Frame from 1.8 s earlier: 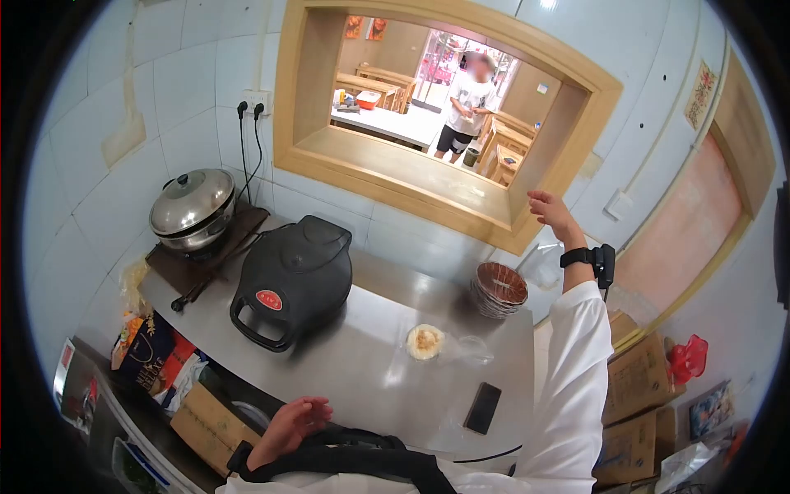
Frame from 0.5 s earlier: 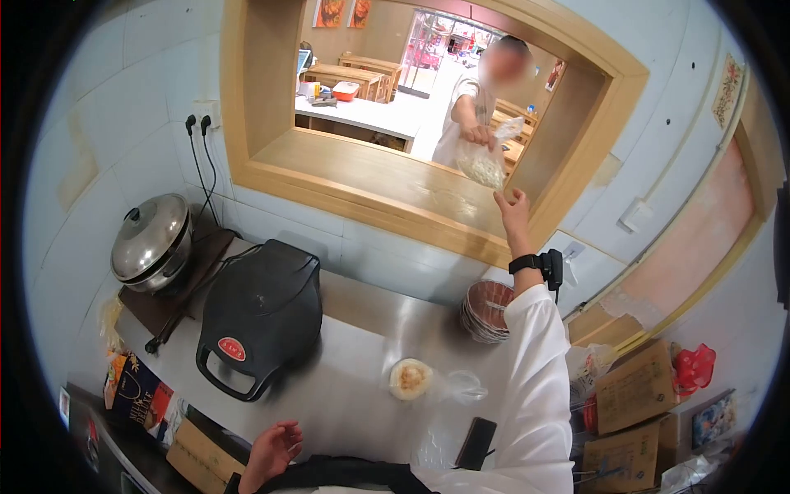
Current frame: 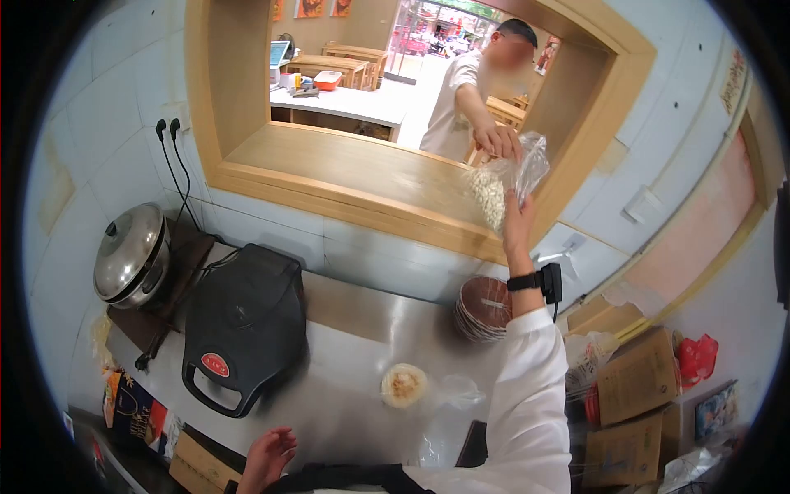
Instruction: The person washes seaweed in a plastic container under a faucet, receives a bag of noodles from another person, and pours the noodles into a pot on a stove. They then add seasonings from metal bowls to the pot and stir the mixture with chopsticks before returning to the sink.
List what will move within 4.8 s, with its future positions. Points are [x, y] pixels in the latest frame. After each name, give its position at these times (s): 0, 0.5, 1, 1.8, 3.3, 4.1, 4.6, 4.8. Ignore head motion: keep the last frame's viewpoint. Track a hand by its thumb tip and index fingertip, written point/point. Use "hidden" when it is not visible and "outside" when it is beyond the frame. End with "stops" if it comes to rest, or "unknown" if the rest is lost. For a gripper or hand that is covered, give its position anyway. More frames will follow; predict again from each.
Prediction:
clear plastic bag of noodles: [504, 188] [440, 459] outside hidden hidden hidden hidden hidden
left hand: [276, 435]/[287, 430] [408, 451]/[418, 429] outside unknown
right hand: [509, 191]/[509, 189] [443, 484]/[443, 475] outside unknown

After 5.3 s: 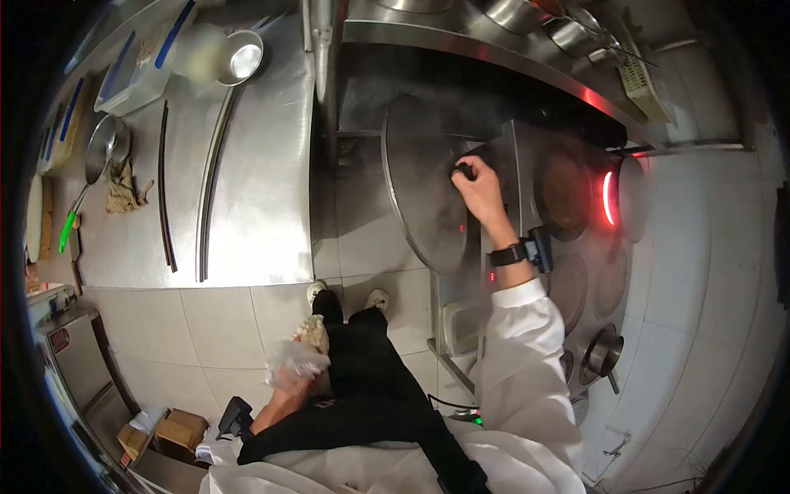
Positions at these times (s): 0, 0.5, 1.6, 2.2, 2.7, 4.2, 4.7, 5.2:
clear plastic bag of noodles: [302, 354] [318, 353] [348, 239] [478, 87] [468, 80] [548, 72] [557, 82] [627, 151]
glass pot lid with black knob: [427, 185] [441, 234] hidden hidden hidden hidden hidden hidden
long thin metal seasoning spoon: hidden hidden hidden hidden [624, 36] [675, 94] [632, 70] [632, 70]
metal oil ladle: [578, 40] [578, 40] [578, 40] [626, 7] [657, 42] stops
left hand: [301, 352]/[312, 352] [321, 344]/[332, 351] [360, 230]/[360, 265] [480, 71]/[480, 122] [476, 67]/[478, 110] [558, 56]/[554, 89] [613, 58]/[621, 91] [669, 132]/[671, 153]
right hand: [455, 174]/[461, 166] [447, 237]/[451, 237] [634, 122]/[634, 118] [614, 17]/[628, 24] [648, 15]/[635, 10] [695, 129]/[689, 121] [583, 132]/[571, 124] [616, 183]/[608, 169]

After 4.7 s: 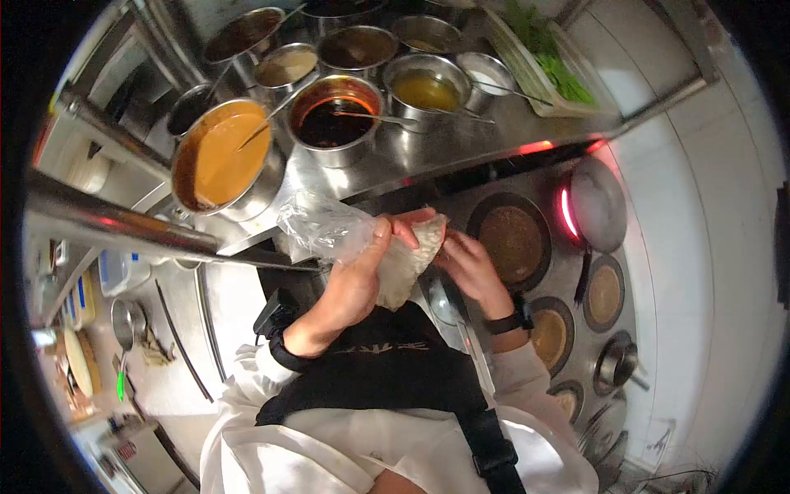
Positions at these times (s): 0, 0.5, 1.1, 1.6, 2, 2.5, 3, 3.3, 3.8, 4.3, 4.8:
clear plastic bag of noodles: [370, 245] [510, 235] [652, 208] [652, 203] [655, 202] [655, 190] [658, 188] [661, 192] [659, 188] [661, 200] [539, 314]
left hand: [383, 218]/[413, 245] [543, 207]/[556, 230] [649, 191]/[646, 182] [653, 186]/[655, 174] [660, 183]/[659, 179] [660, 164]/[657, 164] [656, 166]/[654, 164] [657, 167]/[656, 165] [654, 176]/[653, 169] [507, 276]/[511, 275] [524, 315]/[510, 277]
right hand: [450, 240]/[437, 235] [526, 254]/[517, 237] [673, 212]/[670, 210] [668, 189]/[669, 191] [667, 192]/[670, 194] [669, 209]/[671, 208] [679, 203]/[682, 203] [682, 201]/[685, 199] [673, 200]/[676, 199] [689, 214]/[686, 214] [527, 375]/[520, 358]

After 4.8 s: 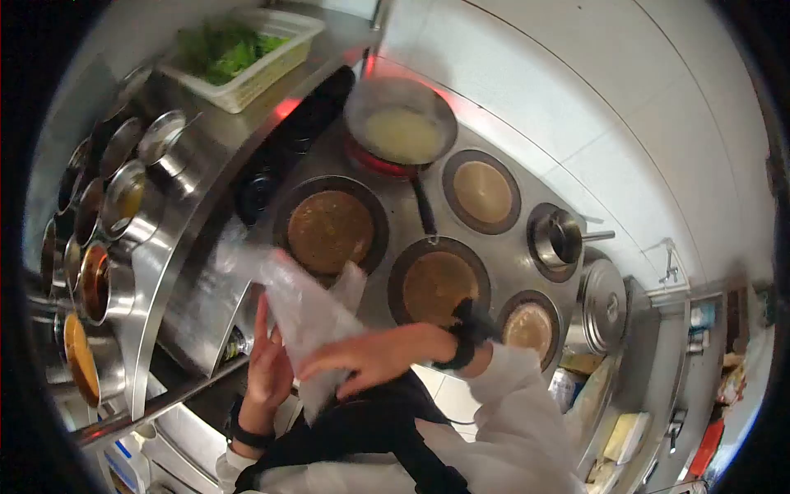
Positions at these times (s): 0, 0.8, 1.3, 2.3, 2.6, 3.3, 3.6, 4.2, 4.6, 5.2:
clear plastic bag of noodles: [309, 319] [364, 317] [375, 332] outside outside [287, 406] [295, 371] [398, 268] [430, 252] [396, 287]
pair of long dark chopsticks: hidden hidden hidden outside outside [450, 161] [434, 159] [475, 158] [487, 165] [452, 149]
left hand: [272, 340]/[267, 297] [363, 320]/[358, 306] [376, 330]/[372, 330] outside outside [274, 394]/[281, 391] [286, 357]/[291, 360] [402, 252]/[395, 253] [434, 242]/[426, 239] [404, 268]/[397, 272]
right hand: [339, 393]/[311, 383] [487, 247]/[485, 244] [472, 245]/[471, 241] outside outside [454, 154]/[448, 157] [441, 152]/[433, 156] [472, 147]/[470, 149] [481, 149]/[479, 148] [451, 141]/[448, 146]

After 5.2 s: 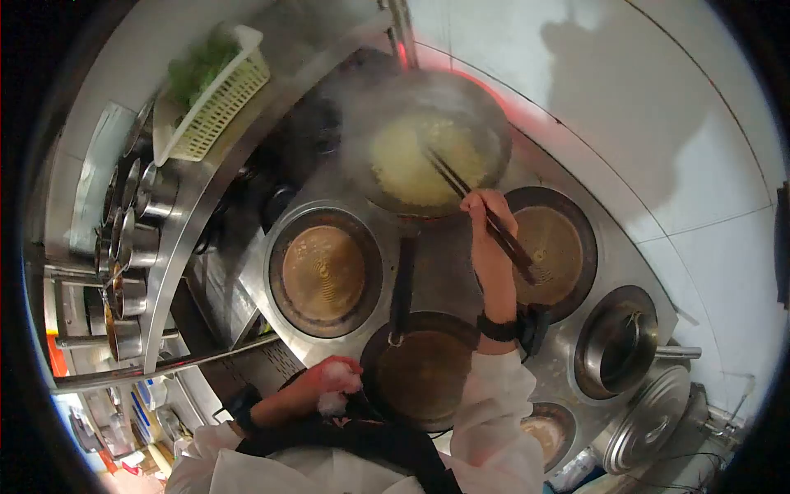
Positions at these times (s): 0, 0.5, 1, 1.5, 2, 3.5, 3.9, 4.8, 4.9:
clear plastic bag of noodles: [334, 389] [270, 421] outside outside outside hidden hidden hidden hidden
pair of long dark chopsticks: [483, 212] [484, 371] hidden hidden hidden hidden hidden hidden hidden
left hand: [349, 375]/[357, 366] [268, 421]/[277, 411] outside outside outside outside stops
right hand: [483, 200]/[478, 206] [481, 385]/[492, 376] [245, 481]/[242, 475] outside outside outside outside outside outside

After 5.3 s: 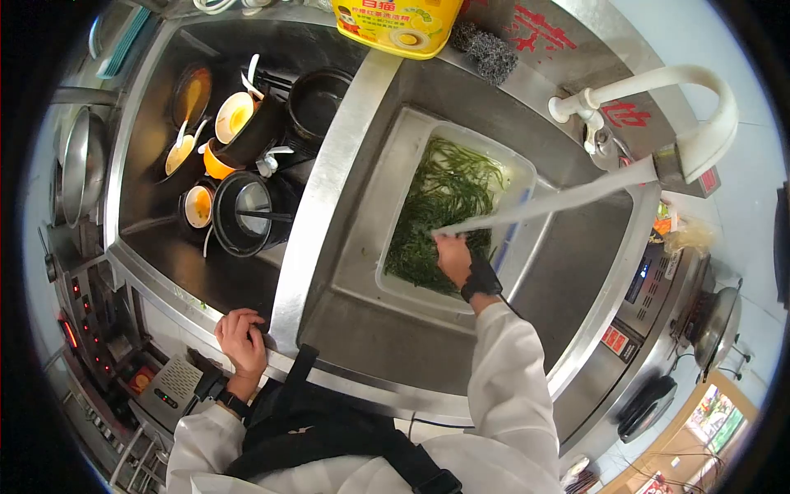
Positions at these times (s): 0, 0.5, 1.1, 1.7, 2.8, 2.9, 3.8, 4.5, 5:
left hand: [252, 329]/[257, 324] [251, 331]/[253, 327] [252, 336]/[254, 335] [362, 454]/[378, 445] unknown
right hand: [439, 261]/[434, 233] [445, 255]/[458, 236] [443, 303]/[442, 297] [382, 430]/[381, 418] [444, 469]/[463, 461] [446, 476]/[461, 468] outside outside/[462, 491] [564, 451]/[566, 440]

